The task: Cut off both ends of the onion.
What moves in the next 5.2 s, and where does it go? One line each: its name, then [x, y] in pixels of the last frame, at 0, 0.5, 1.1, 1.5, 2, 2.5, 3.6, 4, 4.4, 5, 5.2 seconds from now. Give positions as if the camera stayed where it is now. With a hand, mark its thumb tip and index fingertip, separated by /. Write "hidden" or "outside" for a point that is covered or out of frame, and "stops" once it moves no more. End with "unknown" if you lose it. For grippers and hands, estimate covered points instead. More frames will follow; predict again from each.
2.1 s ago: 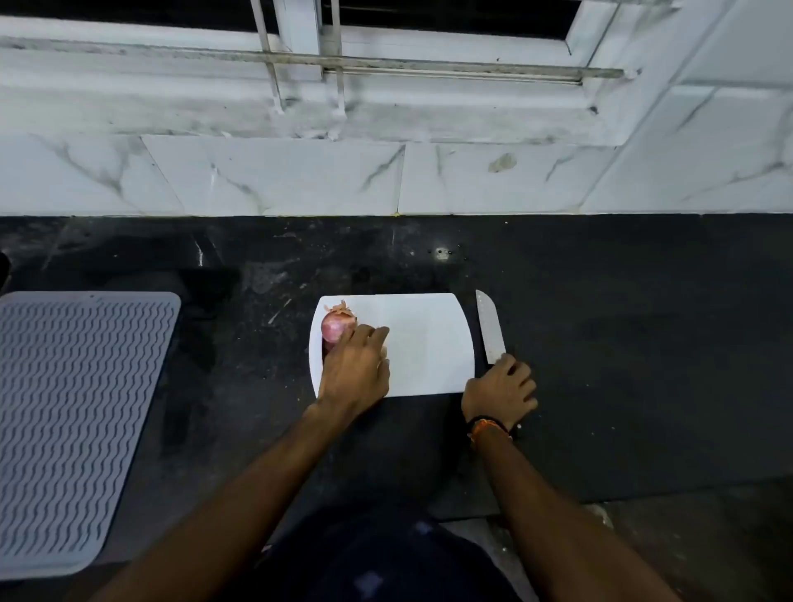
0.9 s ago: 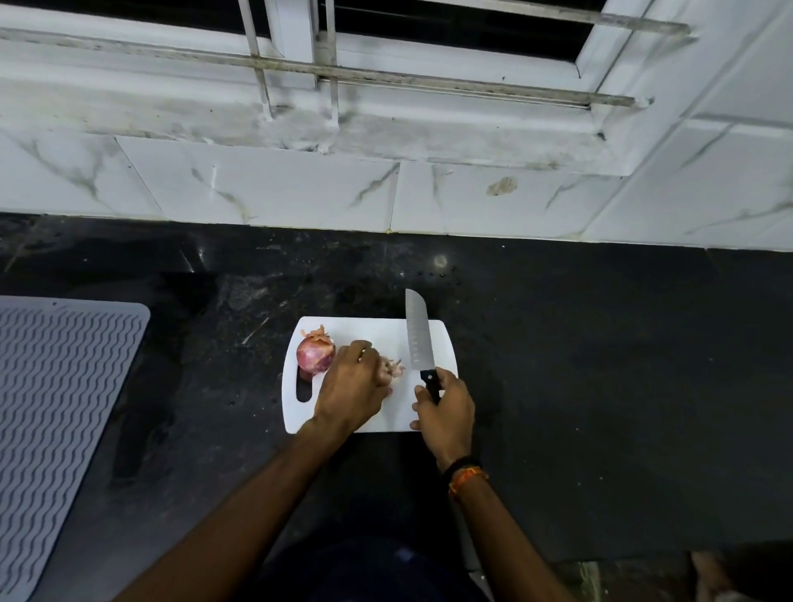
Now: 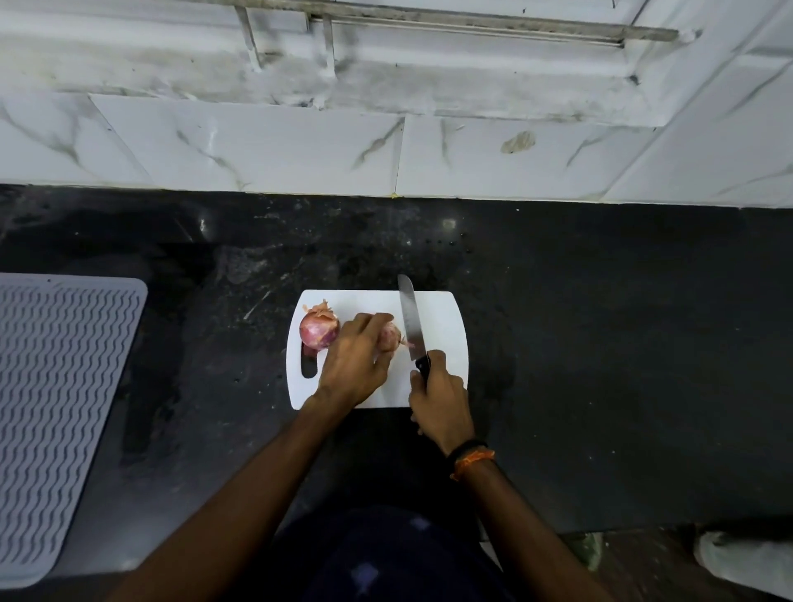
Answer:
kitchen knife with black handle: [415, 336] [415, 344] [407, 349] [409, 351] [412, 350] [414, 354] [410, 354] [411, 358] [411, 364] [415, 378] [418, 384]
left hand: [393, 347]/[388, 318] [391, 355]/[384, 336] [388, 353]/[382, 328] [390, 353]/[389, 329] [397, 348]/[393, 328] [397, 347]/[395, 328] [397, 348]/[393, 329] [397, 347]/[392, 328] [397, 350]/[391, 328] [399, 351]/[391, 334] [398, 350]/[388, 334]
right hand: [410, 370]/[416, 360] [420, 381]/[426, 349] [411, 384]/[416, 353] [412, 382]/[418, 352] [414, 378]/[419, 347] [416, 384]/[419, 358] [413, 389]/[419, 359] [413, 394]/[421, 364] [413, 399]/[422, 370] [422, 424]/[427, 391] [428, 431]/[432, 398]

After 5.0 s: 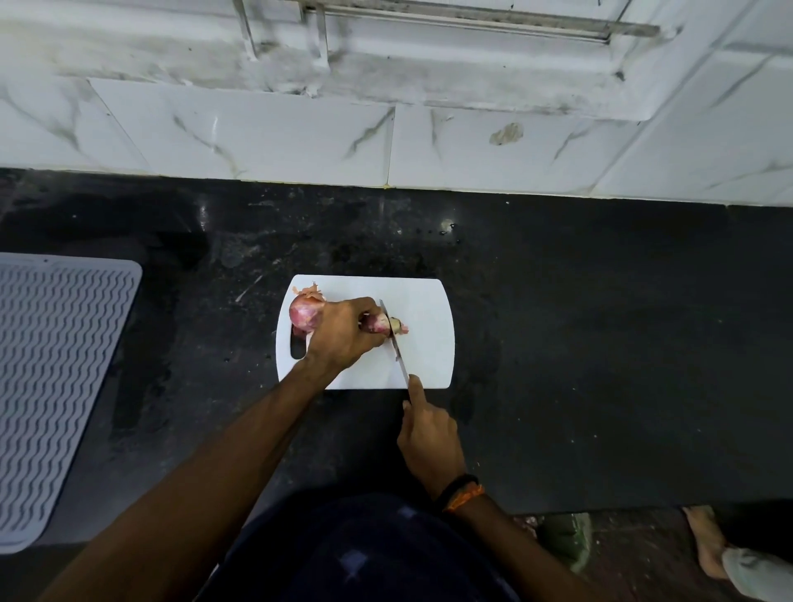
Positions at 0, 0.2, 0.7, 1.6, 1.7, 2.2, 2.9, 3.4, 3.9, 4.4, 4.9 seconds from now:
kitchen knife with black handle: [400, 359] [403, 365] [406, 364] [404, 347] [403, 347] [398, 343] [394, 342] [397, 346] [397, 346] [398, 352] [399, 361]
left hand: [385, 332]/[378, 316] [384, 331]/[374, 315] [377, 347]/[374, 304] [385, 350]/[372, 326] [385, 349]/[374, 324] [379, 344]/[371, 320] stops
right hand: [406, 402]/[412, 372] [411, 409]/[417, 378] [415, 405]/[420, 371] [411, 379]/[413, 362] [407, 379]/[410, 360] [400, 373]/[405, 352] [394, 374]/[403, 349] [400, 376]/[403, 357] [398, 377]/[401, 361] [401, 387]/[405, 365] [403, 394]/[408, 368]

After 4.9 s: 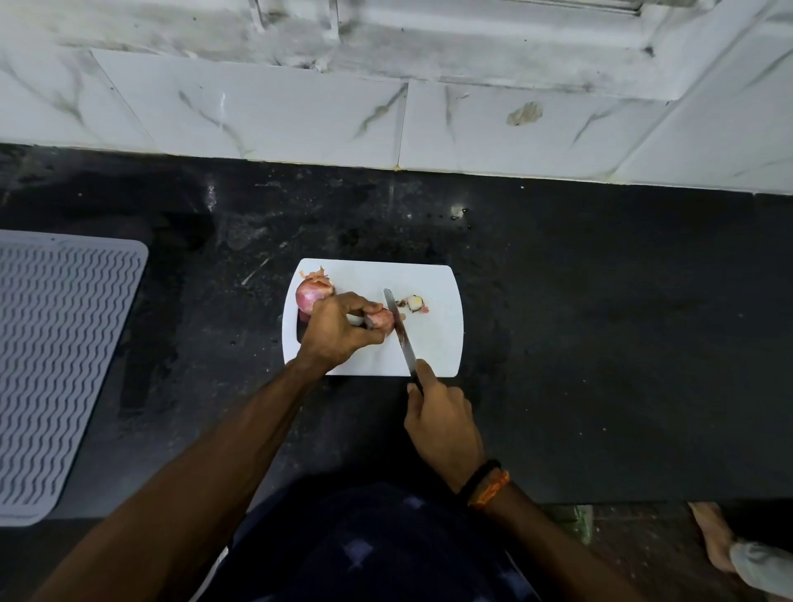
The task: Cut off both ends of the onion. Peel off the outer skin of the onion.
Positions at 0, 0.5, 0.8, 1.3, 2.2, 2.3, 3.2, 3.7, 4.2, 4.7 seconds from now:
kitchen knife with black handle: [406, 349] [405, 348] [405, 351] [413, 369] [408, 335] [407, 333] [385, 299] [380, 303] [379, 294] [368, 298]
small red onion: [379, 320] [379, 321] [380, 320] [379, 319] [374, 305] [369, 300] [365, 318] [361, 323] [363, 323] [352, 317]
left hand: [384, 330]/[380, 311] [385, 329]/[379, 311] [385, 329]/[379, 309] [385, 330]/[375, 311] [369, 312]/[369, 298] [363, 306]/[367, 299] [356, 320]/[367, 303] [355, 325]/[365, 306] [358, 326]/[364, 312] [354, 313]/[357, 302]
right hand: [410, 382]/[416, 356] [409, 381]/[415, 355] [410, 385]/[416, 358] [421, 413]/[426, 384] [418, 369]/[418, 362] [419, 365]/[417, 359] [401, 329]/[404, 343] [398, 327]/[404, 341] [383, 315]/[410, 335] [373, 318]/[397, 335]

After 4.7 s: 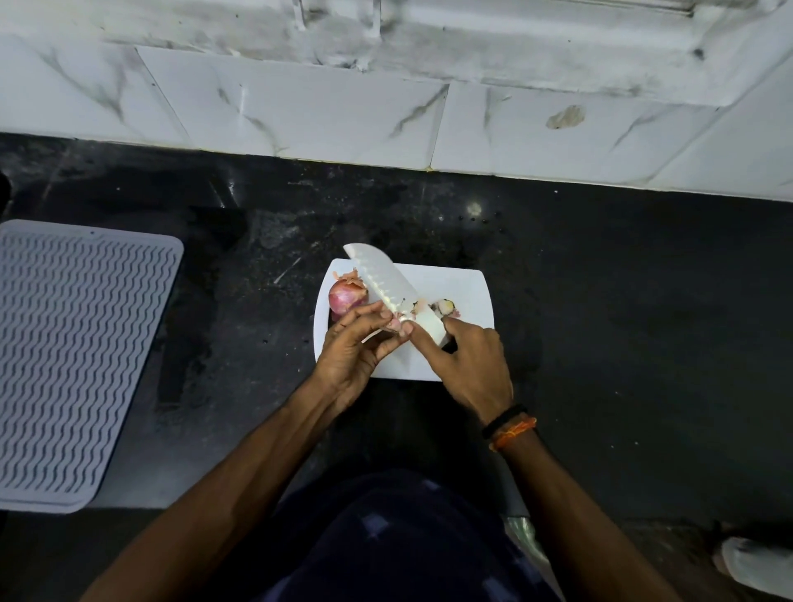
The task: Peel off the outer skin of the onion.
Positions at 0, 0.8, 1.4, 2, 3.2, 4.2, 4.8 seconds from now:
kitchen knife with black handle: [408, 304] [417, 295] [407, 297] [424, 291] [412, 294] [444, 291] [432, 291]
small red onion: [389, 323] [398, 318] [395, 323] [400, 308] [393, 317] [399, 310] [397, 308]
right hand: [414, 325]/[435, 342] [427, 315]/[432, 314] [410, 316]/[435, 339] [429, 314]/[444, 333] [420, 317]/[433, 338] [445, 314]/[473, 344] [434, 319]/[444, 321]

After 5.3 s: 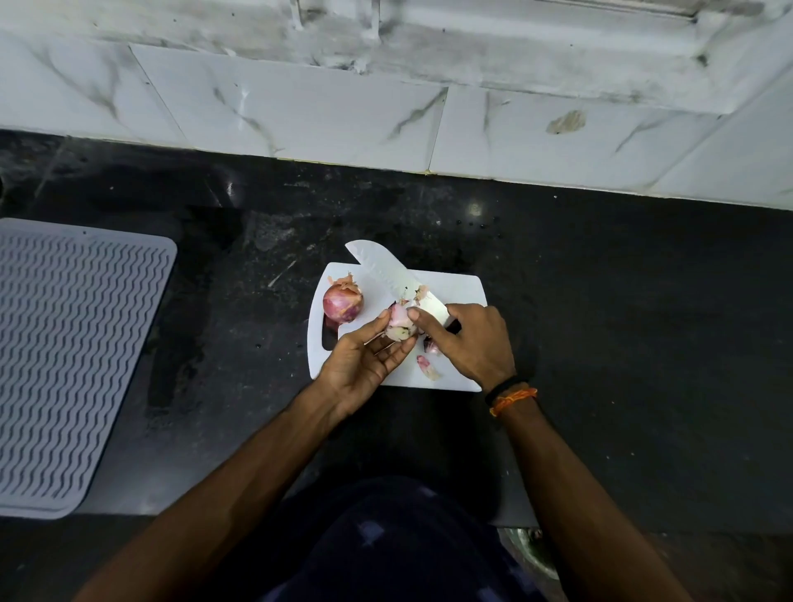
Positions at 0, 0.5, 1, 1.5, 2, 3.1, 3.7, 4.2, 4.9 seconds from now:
kitchen knife with black handle: [410, 290] [426, 291] [419, 288] [416, 284] [416, 284] [428, 289] [412, 297] stops
left hand: [393, 314]/[403, 309] [394, 308]/[404, 304] [390, 310]/[405, 308] [390, 309]/[404, 308] [390, 309]/[405, 309] [400, 319]/[401, 313] [408, 340]/[395, 316] [406, 340]/[395, 319] [393, 324]/[399, 316]
right hand: [417, 307]/[431, 331] [428, 320]/[433, 335] [431, 312]/[443, 335] [427, 310]/[442, 335] [428, 308]/[446, 337] [431, 321]/[439, 330] [426, 314]/[442, 340] [426, 305]/[451, 342] [421, 313]/[448, 343]

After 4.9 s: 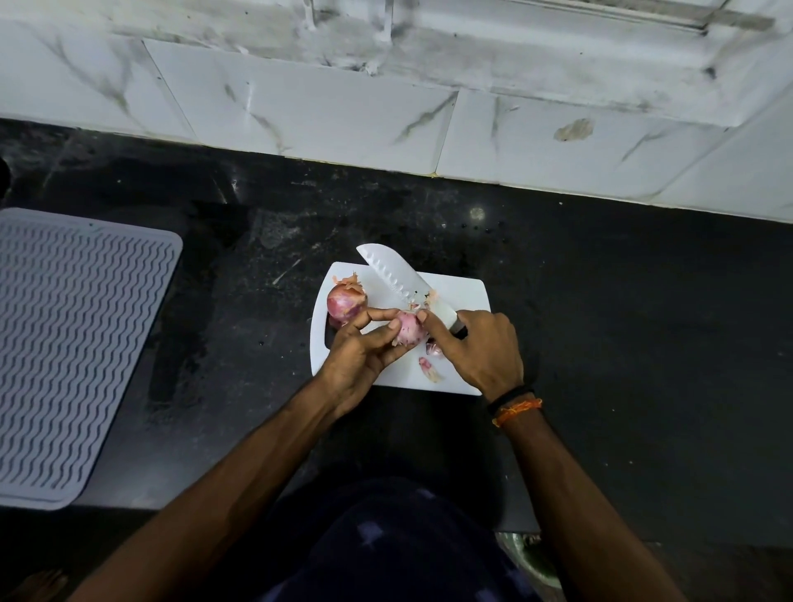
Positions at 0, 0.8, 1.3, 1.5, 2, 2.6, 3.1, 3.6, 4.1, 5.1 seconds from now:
small red onion: [405, 328] [410, 320] [399, 321] [397, 317] [391, 322] [397, 316] [394, 314] [400, 313] [405, 317] [397, 319]
left hand: [397, 325]/[403, 317] [401, 323]/[400, 308] [400, 325]/[400, 309] [399, 322]/[401, 311] [397, 322]/[396, 324] [400, 322]/[395, 329] [402, 325]/[395, 326] [402, 320]/[402, 309] [399, 328]/[402, 299] [408, 331]/[395, 306]
right hand: [425, 315]/[451, 345] [438, 321]/[457, 344] [428, 321]/[450, 345] [433, 319]/[445, 349] [430, 322]/[442, 352] [434, 314]/[444, 346] [413, 320]/[428, 326] [424, 317]/[442, 348] [434, 312]/[459, 351] [418, 306]/[442, 343]

